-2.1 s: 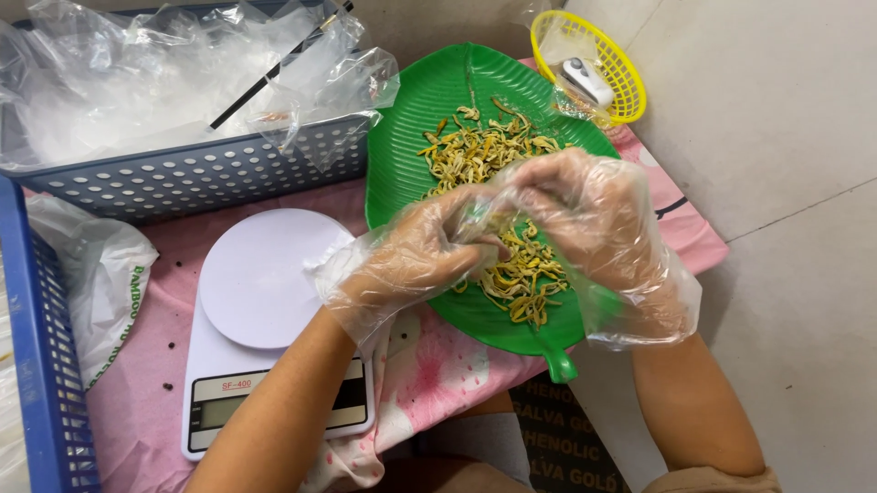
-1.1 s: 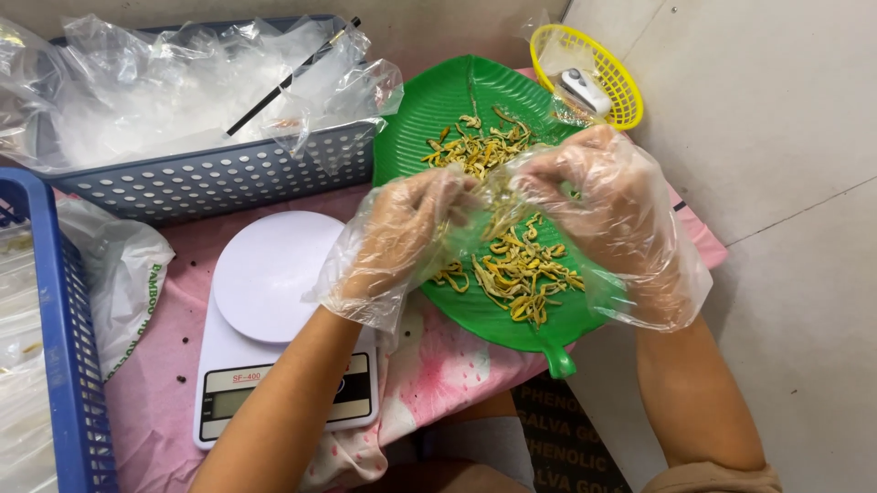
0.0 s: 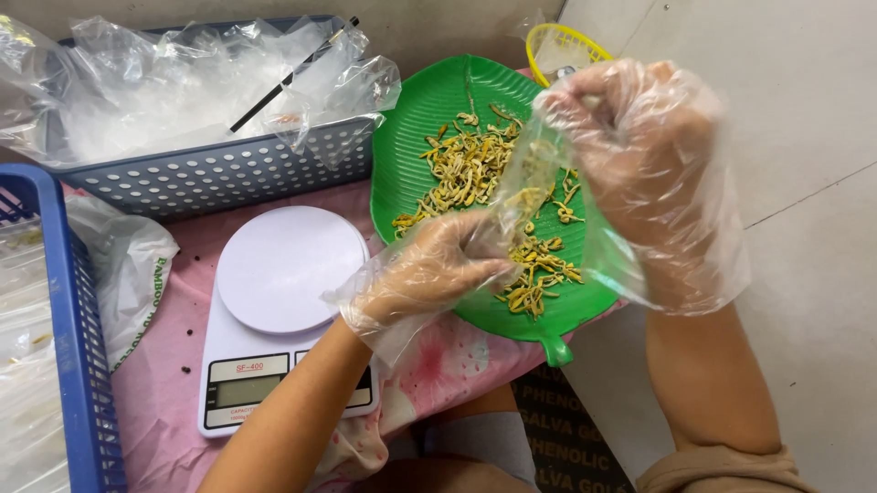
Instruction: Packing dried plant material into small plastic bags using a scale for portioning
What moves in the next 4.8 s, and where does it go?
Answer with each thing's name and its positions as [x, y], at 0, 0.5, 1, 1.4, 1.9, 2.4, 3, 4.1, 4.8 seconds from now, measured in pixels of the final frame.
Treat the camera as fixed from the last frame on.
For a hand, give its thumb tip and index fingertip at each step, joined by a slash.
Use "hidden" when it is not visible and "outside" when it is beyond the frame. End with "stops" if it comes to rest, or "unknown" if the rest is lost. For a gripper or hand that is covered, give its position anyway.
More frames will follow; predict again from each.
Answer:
small clear plastic bag with dried plant pieces: [526, 185] [528, 168] [533, 168] [553, 164] [565, 154] [534, 187] [451, 167] [493, 203] [488, 221]
left hand: [507, 261]/[513, 240] [443, 194]/[436, 183] [530, 220]/[534, 209] [496, 205]/[503, 250] [494, 208]/[507, 240] [512, 257]/[524, 225] [473, 195]/[492, 197] [498, 216]/[478, 185] [495, 168]/[470, 162]
right hand: [557, 90]/[565, 95] [626, 69]/[638, 79] [577, 82]/[582, 102] [646, 41]/[679, 52] [664, 31]/[687, 47] [559, 81]/[573, 89] [627, 82]/[516, 71] [516, 149]/[483, 136] [491, 192]/[476, 176]

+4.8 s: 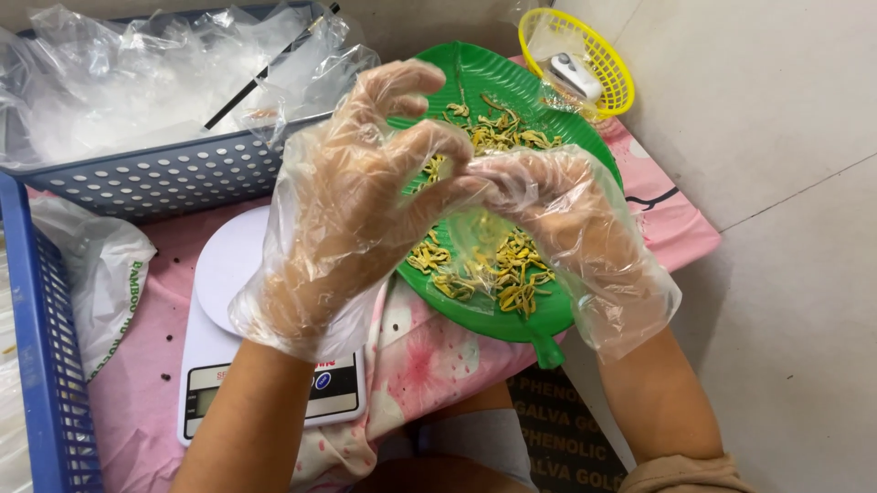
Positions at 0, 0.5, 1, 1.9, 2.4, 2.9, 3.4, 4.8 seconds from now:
small clear plastic bag with dried plant pieces: [477, 226] [472, 233] [477, 239] [492, 226] [501, 202] [489, 198] [486, 158] [468, 214]
left hand: [483, 169]/[455, 163] [502, 192]/[481, 165] [502, 175]/[480, 179] [466, 151]/[437, 156] [452, 157]/[440, 163] [456, 138]/[457, 159] [452, 93]/[445, 107] [434, 183]/[418, 184]
right hand: [479, 195]/[464, 177] [474, 203]/[463, 181] [475, 176]/[465, 153] [459, 194]/[456, 155] [488, 172]/[464, 175] [481, 185]/[445, 184] [487, 215]/[445, 201] [545, 234]/[479, 228]

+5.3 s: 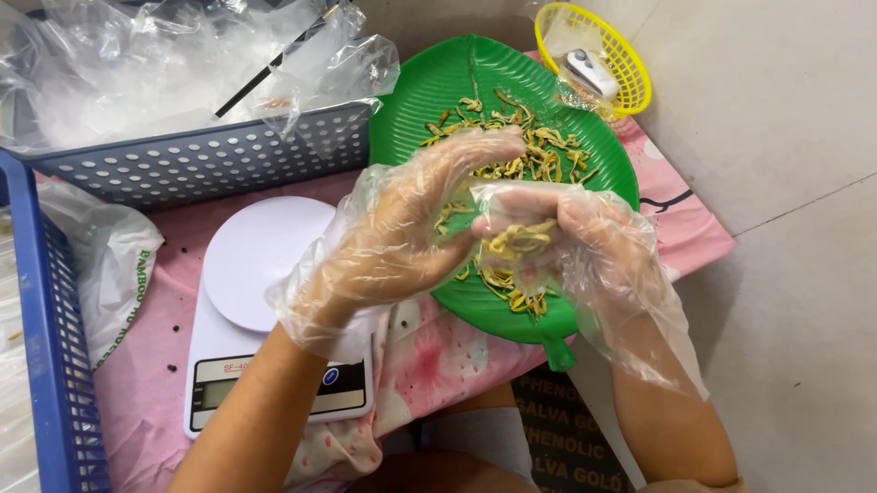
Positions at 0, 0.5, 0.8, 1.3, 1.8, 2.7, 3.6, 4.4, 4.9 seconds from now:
small clear plastic bag with dried plant pieces: [510, 240] [516, 226] [508, 198] [514, 211] [496, 236] [514, 226] [497, 231] [479, 231] [471, 231]
left hand: [493, 218]/[518, 155] [475, 208]/[482, 221] [481, 216]/[477, 237] [490, 238]/[482, 253] [488, 179]/[459, 218] [478, 179]/[482, 186] [473, 179]/[471, 185] [459, 218]/[456, 208] [449, 205]/[447, 218]
right hand: [561, 205]/[500, 194] [582, 200]/[508, 175] [607, 157]/[529, 135] [569, 171]/[537, 168] [534, 182]/[490, 158] [547, 163]/[547, 160] [517, 189]/[504, 196] [472, 202]/[476, 208] [475, 196]/[473, 200]

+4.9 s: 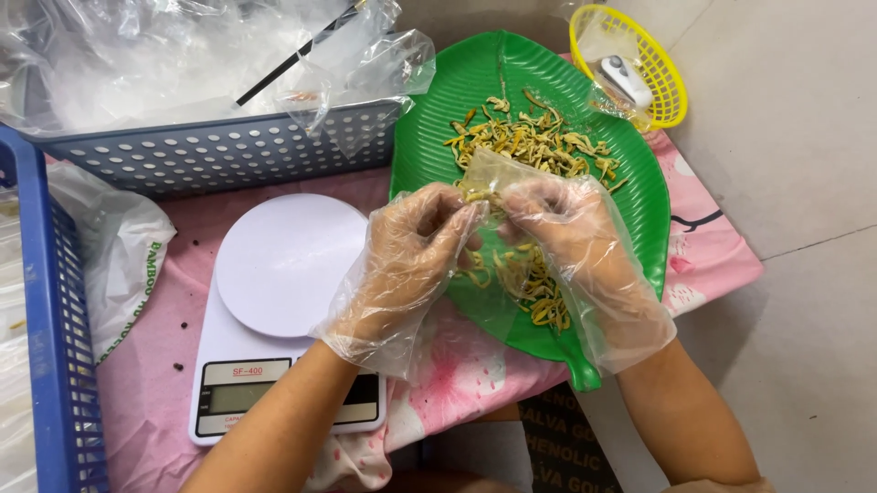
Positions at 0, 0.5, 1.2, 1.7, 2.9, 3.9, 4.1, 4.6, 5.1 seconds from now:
small clear plastic bag with dried plant pieces: [493, 236] [494, 233] [487, 237] [489, 247] [495, 230] [487, 255] [494, 244] [502, 196] [498, 187]
left hand: [475, 207]/[472, 220] [468, 207]/[469, 219] [471, 198]/[469, 196] [476, 206]/[471, 215] [500, 232]/[541, 221] [499, 225]/[527, 227] [478, 198]/[503, 190] [468, 201]/[491, 151] [490, 215]/[512, 146]
right hand: [500, 199]/[496, 202] [528, 156]/[517, 172] [493, 200]/[495, 199] [474, 225]/[477, 220] [512, 231]/[538, 229] [532, 265]/[499, 272] [524, 258]/[504, 265] [526, 239]/[525, 228] [539, 217]/[535, 206]

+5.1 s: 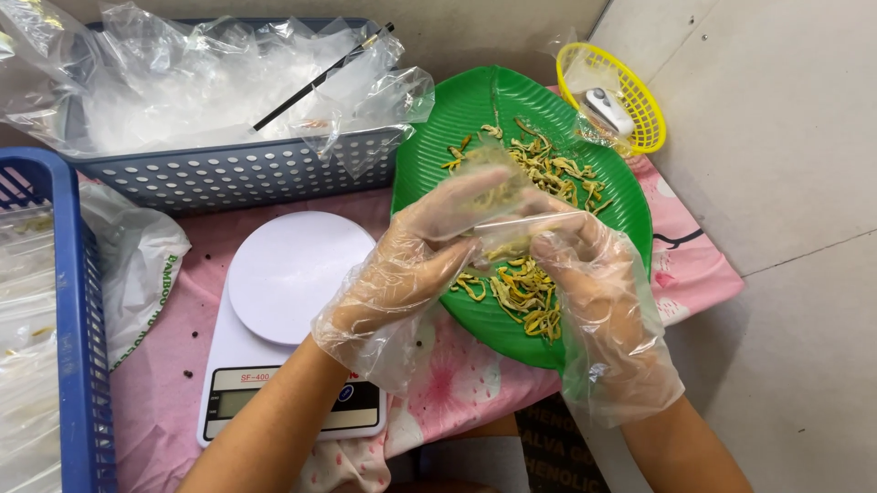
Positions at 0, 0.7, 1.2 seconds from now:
small clear plastic bag with dried plant pieces: [496, 212] [491, 206] [477, 199]
left hand: [489, 237]/[508, 176] [465, 202]/[507, 221] [459, 193]/[515, 210]
right hand: [534, 240]/[530, 230] [510, 232]/[508, 242] [508, 225]/[507, 235]

